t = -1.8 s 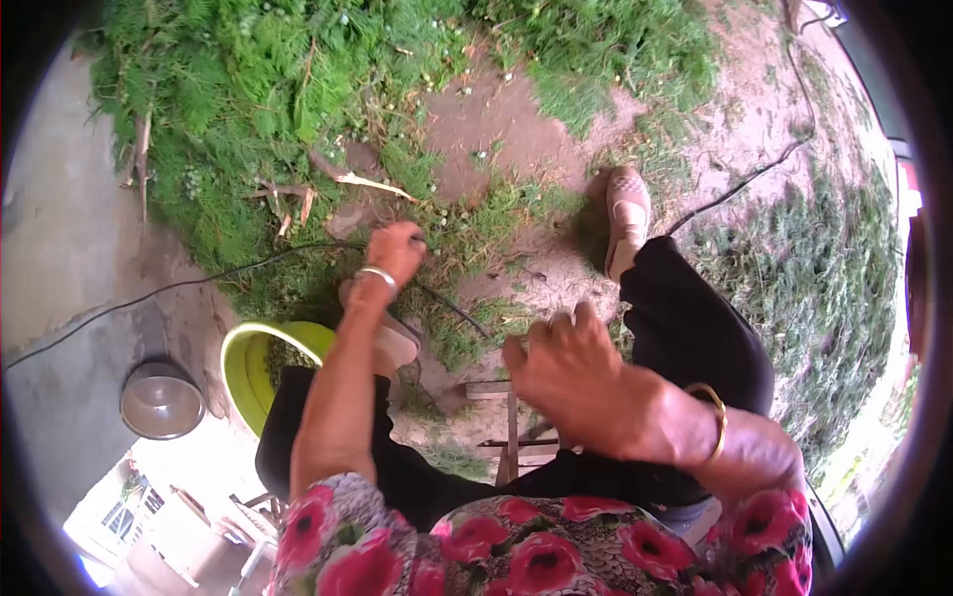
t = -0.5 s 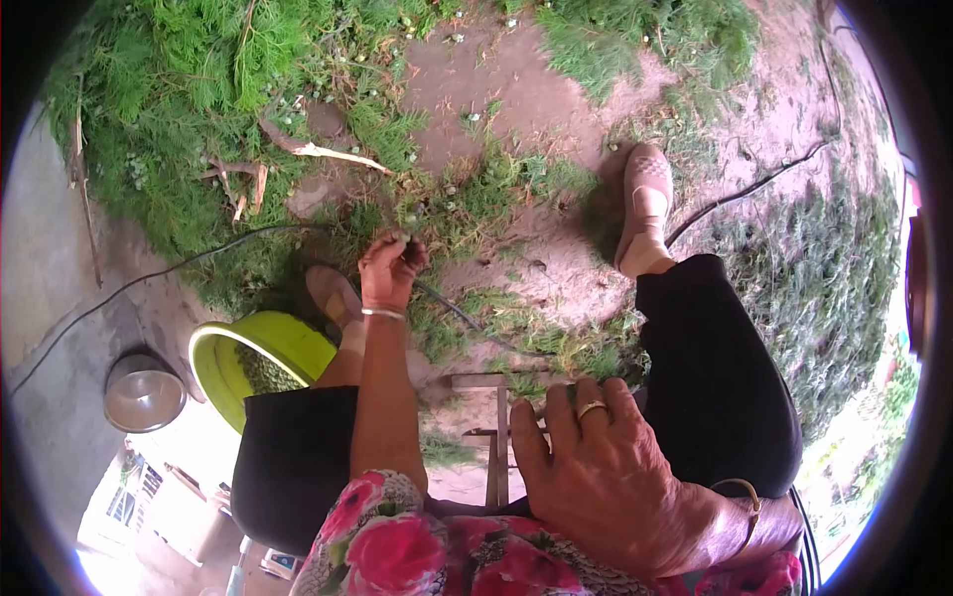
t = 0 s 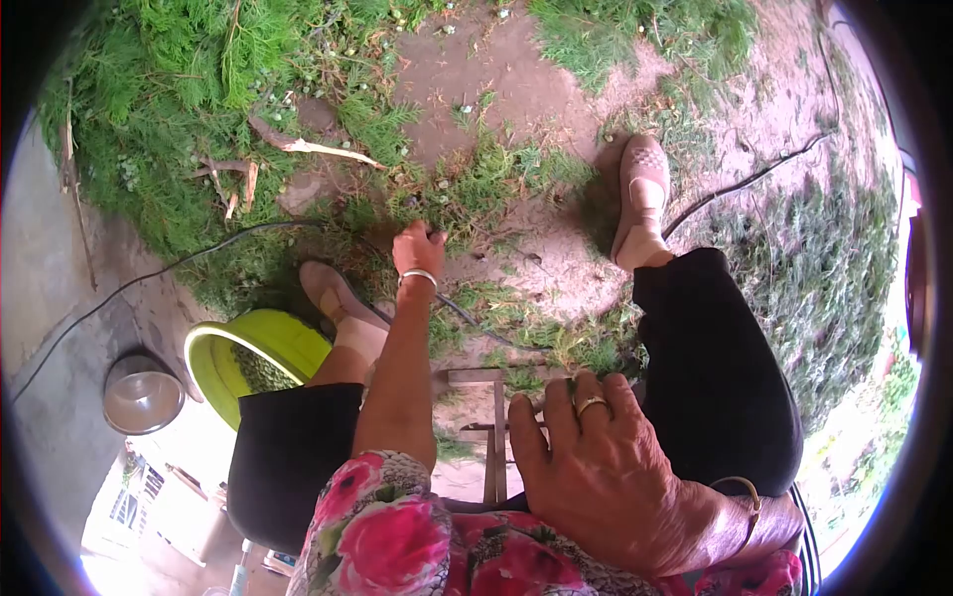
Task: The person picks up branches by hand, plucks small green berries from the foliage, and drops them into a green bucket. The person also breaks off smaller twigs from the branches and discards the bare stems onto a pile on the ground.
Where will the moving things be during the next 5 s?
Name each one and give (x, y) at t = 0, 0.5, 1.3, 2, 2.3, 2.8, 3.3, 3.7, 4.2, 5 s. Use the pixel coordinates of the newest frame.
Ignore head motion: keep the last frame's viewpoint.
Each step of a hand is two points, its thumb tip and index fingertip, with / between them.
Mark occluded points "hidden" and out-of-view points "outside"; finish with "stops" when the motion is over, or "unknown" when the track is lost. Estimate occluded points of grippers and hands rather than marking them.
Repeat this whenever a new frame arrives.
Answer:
handful of small green berries: hidden hidden (500, 180) (472, 202) (458, 213) (490, 157) (466, 168) (463, 104) (451, 134) (433, 183)
left hand: (441, 233)/(426, 233) (440, 192)/(435, 193) (504, 190)/(502, 178) (488, 167)/(478, 162) (467, 188)/(465, 188) (497, 161)/(489, 150) (465, 146)/(466, 149) (475, 105)/(465, 96) (613, 140)/(606, 133) (440, 182)/(438, 183)
right hand: (545, 450)/(535, 400) (550, 448)/(547, 402) (539, 455)/(538, 403) (567, 466)/(568, 408) (569, 476)/(572, 417) (572, 470)/(574, 413) (574, 472)/(579, 415) (595, 463)/(601, 406) (630, 457)/(634, 400) (564, 482)/(566, 415)

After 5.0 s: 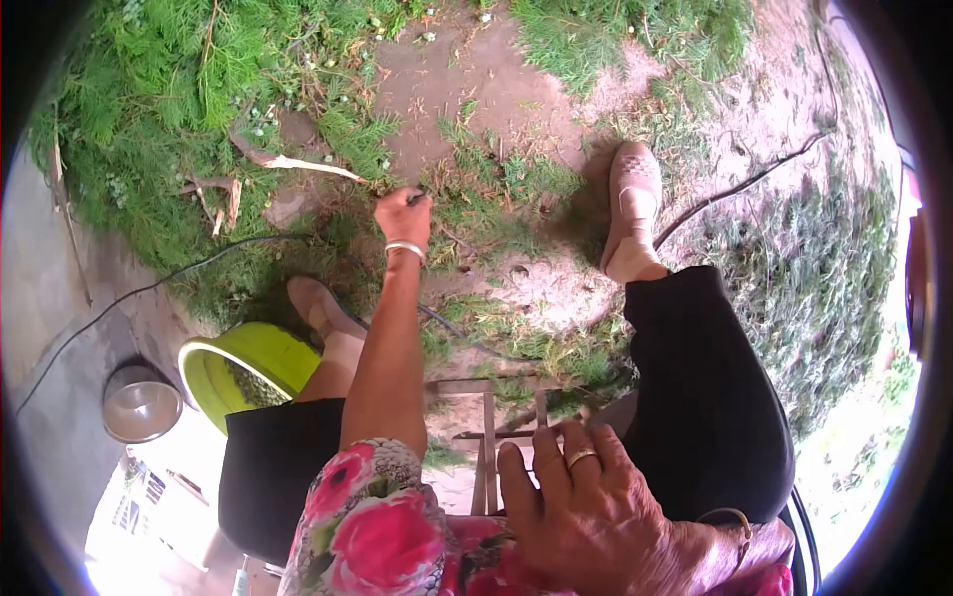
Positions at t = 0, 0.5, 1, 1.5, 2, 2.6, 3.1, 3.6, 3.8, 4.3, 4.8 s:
handful of small green berries: (415, 197) (449, 278) (322, 523) (358, 520) (285, 409) (361, 437) (395, 513) (161, 458) hidden hidden hidden
left hand: (422, 196)/(421, 197) (324, 242)/(453, 214) (184, 479)/(338, 476) (346, 515)/(377, 481) (224, 367)/(248, 345) (239, 361)/(330, 393) (206, 401)/(330, 461) (160, 449)/(157, 439) (221, 435)/(200, 425) (232, 264)/(216, 250) (227, 174)/(223, 195)
right hand: (531, 516)/(533, 453) (606, 451)/(604, 385) (499, 531)/(517, 528) (405, 518)/(435, 497) (383, 547)/(290, 562) (434, 461)/(359, 443) (347, 422)/(321, 385) (323, 424)/(343, 408) (367, 420)/(410, 402) (395, 451)/(408, 442) (448, 461)/(441, 456)

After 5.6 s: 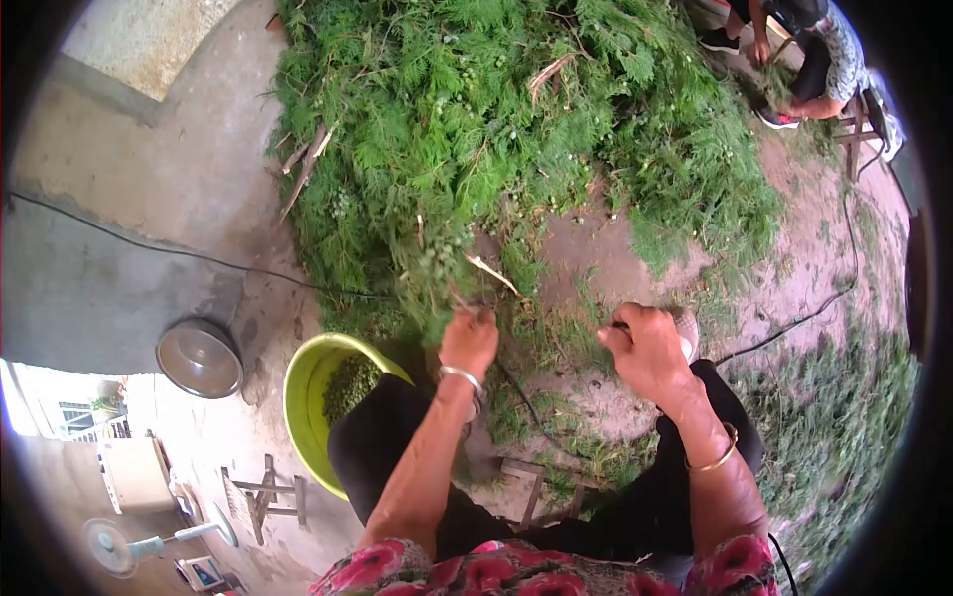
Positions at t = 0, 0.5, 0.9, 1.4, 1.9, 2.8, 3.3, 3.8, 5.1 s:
large forked cypress branch: (432, 256) (566, 325) (607, 364) (644, 472) (677, 532) (724, 495) (695, 546) (507, 395) hidden
small leafy cypress sprig with berries: hidden hidden hidden hidden (588, 421) (490, 442) (491, 448) (492, 435) (492, 435)
left hand: (483, 311)/(480, 328) (575, 496)/(564, 505) (579, 570)/(573, 539) (613, 569)/(597, 554) (548, 590)/(561, 579) (429, 579)/(427, 567) (433, 584)/(418, 568) (587, 563)/(593, 537) (512, 532)/(513, 510)
right hand: (607, 333)/(619, 335) (546, 422)/(573, 427) (601, 456)/(606, 470) (595, 578)/(609, 574) (629, 592)/(644, 585) (766, 581)/(767, 551) outside outside/(600, 592) unknown

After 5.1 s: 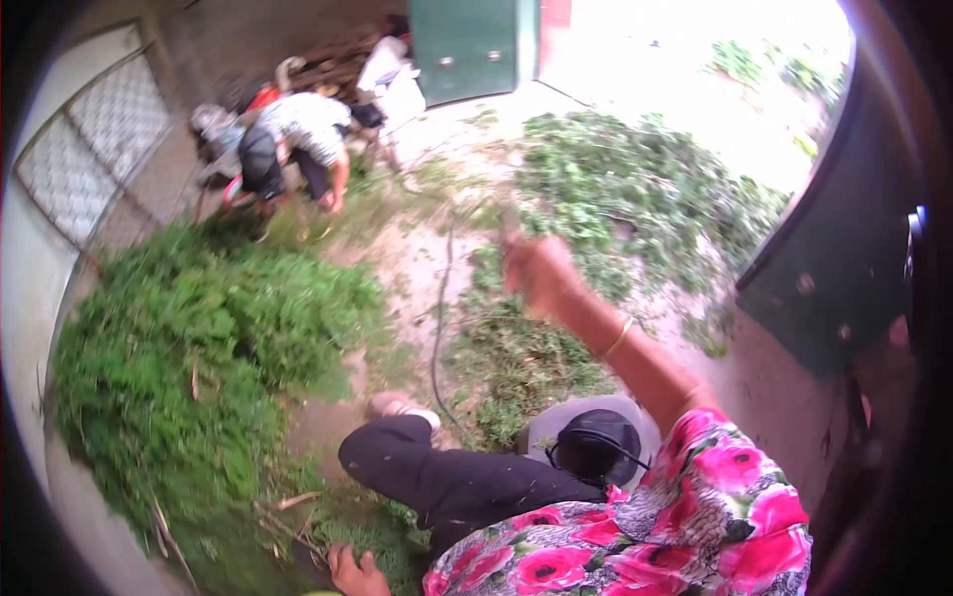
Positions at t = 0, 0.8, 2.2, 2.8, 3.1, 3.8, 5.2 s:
small leafy cypress sprig with berries: (369, 536) (369, 536) (364, 517) (378, 521) (389, 526) stops
left hand: (370, 555)/(350, 546) (359, 577)/(319, 576) outside outside outside outside outside
right hand: (517, 239)/(515, 253) (392, 427)/(390, 424) (351, 552)/(355, 549) (367, 561)/(376, 564) (382, 564)/(386, 565) (381, 564)/(385, 565) (403, 574)/(412, 566)

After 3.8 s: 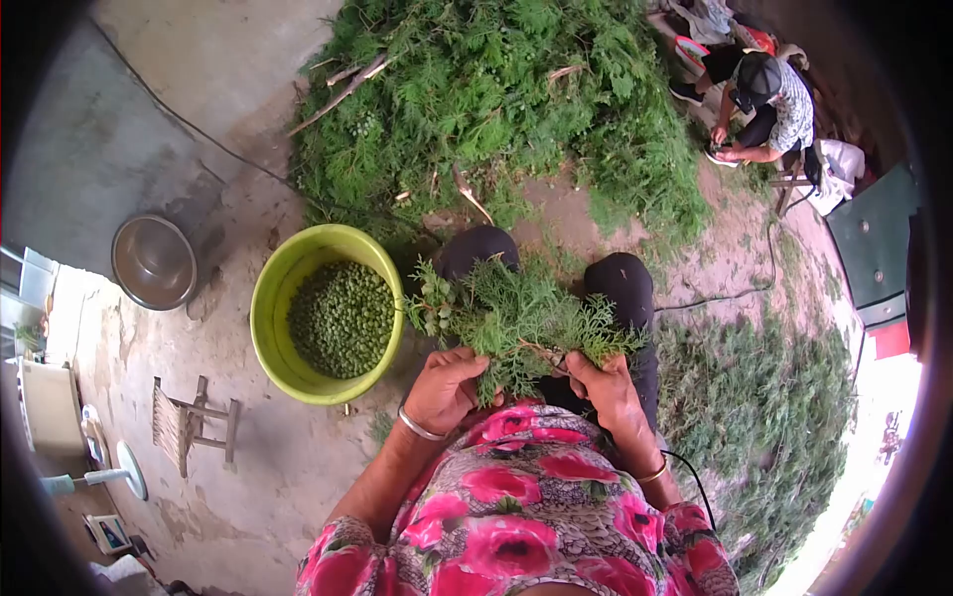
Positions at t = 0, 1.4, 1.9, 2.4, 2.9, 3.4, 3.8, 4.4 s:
small leafy cypress sprig with berries: (521, 320) (520, 325) (519, 336) stops
left hand: (485, 362)/(483, 369) (473, 359)/(477, 357) (449, 353)/(453, 359) (398, 325)/(401, 329) (451, 332)/(435, 316) (437, 355)/(426, 346) (431, 330)/(427, 325) (450, 348)/(430, 336)
right hand: (570, 354)/(570, 358) (559, 379)/(565, 383) (564, 381)/(562, 375) (574, 375)/(575, 383) (567, 379)/(566, 384) (558, 388)/(560, 383) stops

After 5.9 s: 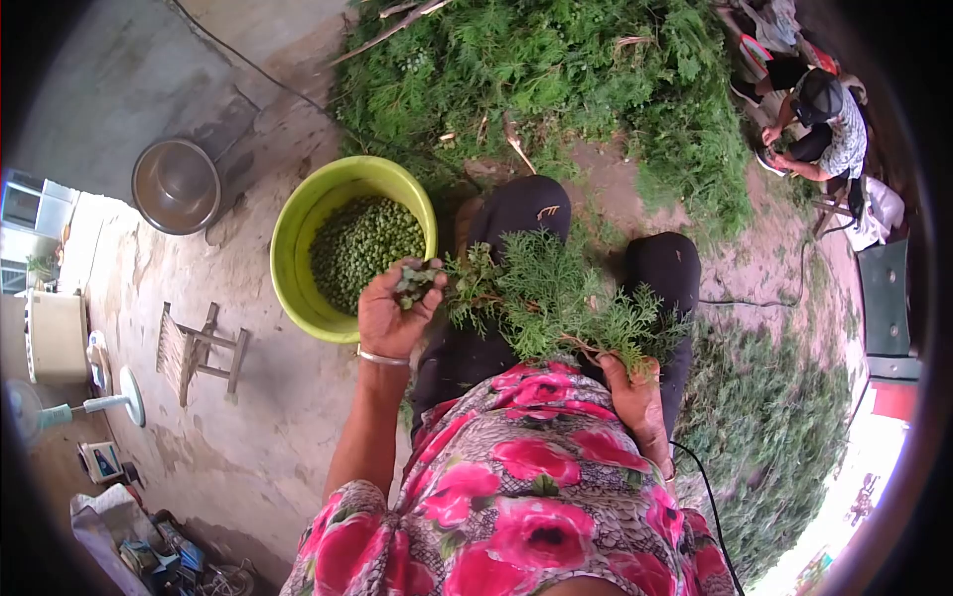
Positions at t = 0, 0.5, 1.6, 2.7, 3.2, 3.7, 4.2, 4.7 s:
small leafy cypress sprig with berries: (556, 303) (551, 301) (554, 308) (566, 285) (560, 291) (561, 288) (563, 292) (548, 299)
left hand: (393, 259)/(413, 259) (367, 268)/(361, 253) (451, 306)/(447, 291) (485, 297)/(483, 284) (475, 296)/(463, 312) (430, 287)/(432, 278) (500, 286)/(492, 274) (454, 288)/(451, 290)

